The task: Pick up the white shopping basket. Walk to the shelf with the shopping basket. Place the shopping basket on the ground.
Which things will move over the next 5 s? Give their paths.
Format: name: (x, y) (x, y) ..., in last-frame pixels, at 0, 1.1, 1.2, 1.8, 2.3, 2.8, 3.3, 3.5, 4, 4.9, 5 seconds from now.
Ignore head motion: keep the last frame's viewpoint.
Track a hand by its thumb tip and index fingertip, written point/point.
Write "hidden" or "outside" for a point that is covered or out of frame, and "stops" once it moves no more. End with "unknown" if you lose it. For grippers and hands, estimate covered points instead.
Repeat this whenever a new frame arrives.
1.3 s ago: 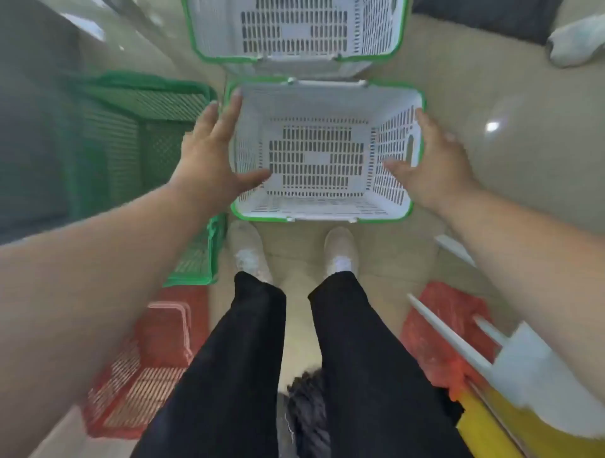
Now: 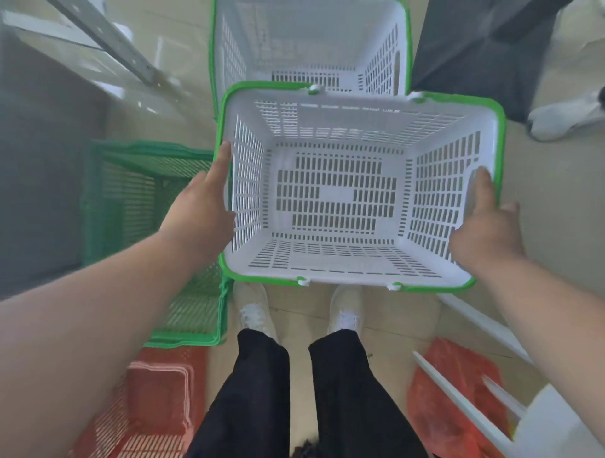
white shopping basket with green handles: (352, 189) (301, 54) (300, 65) (272, 18) (48, 89) (48, 271) (151, 258) (159, 256) (158, 249) outside outside
left hand: (232, 213)/(220, 137) (203, 75)/(197, 8) (207, 81)/(211, 23) (159, 79)/outside outside (85, 393)/outside (161, 354)/(107, 344) (175, 344)/(124, 334) (157, 338)/(131, 323) outside outside
right hand: (465, 225)/(487, 166) (400, 82)/(410, 38) (397, 93)/(403, 56) (414, 37)/outside outside (112, 115)/(74, 110) (189, 144)/(166, 141) (207, 153)/(180, 146) (192, 150)/(149, 139) outside outside

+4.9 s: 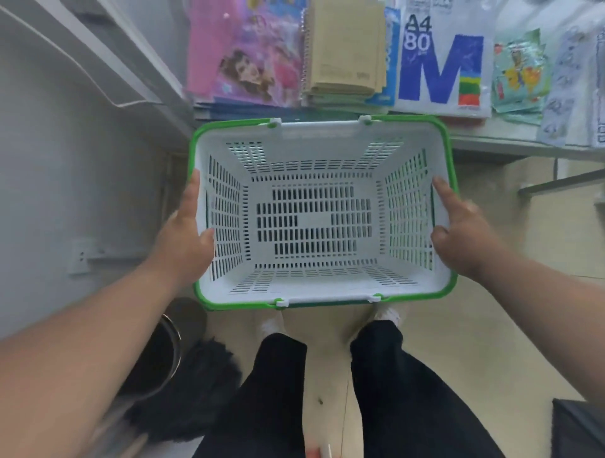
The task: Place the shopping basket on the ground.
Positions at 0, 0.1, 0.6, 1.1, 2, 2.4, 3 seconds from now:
white shopping basket with green handles: (320, 213) (288, 216) (269, 222) (282, 225) (204, 247) (193, 248) (190, 242)
left hand: (211, 230)/(195, 168) (184, 234)/(164, 177) (194, 239)/(185, 199) (222, 239)/(197, 201) (170, 302)/(121, 286) (172, 310)/(122, 304) (178, 305)/(126, 305)
right hand: (438, 223)/(438, 170) (403, 223)/(401, 174) (359, 222)/(351, 187) (359, 226)/(359, 183) (265, 195)/(229, 163) (235, 183)/(198, 158) (220, 170)/(178, 156)

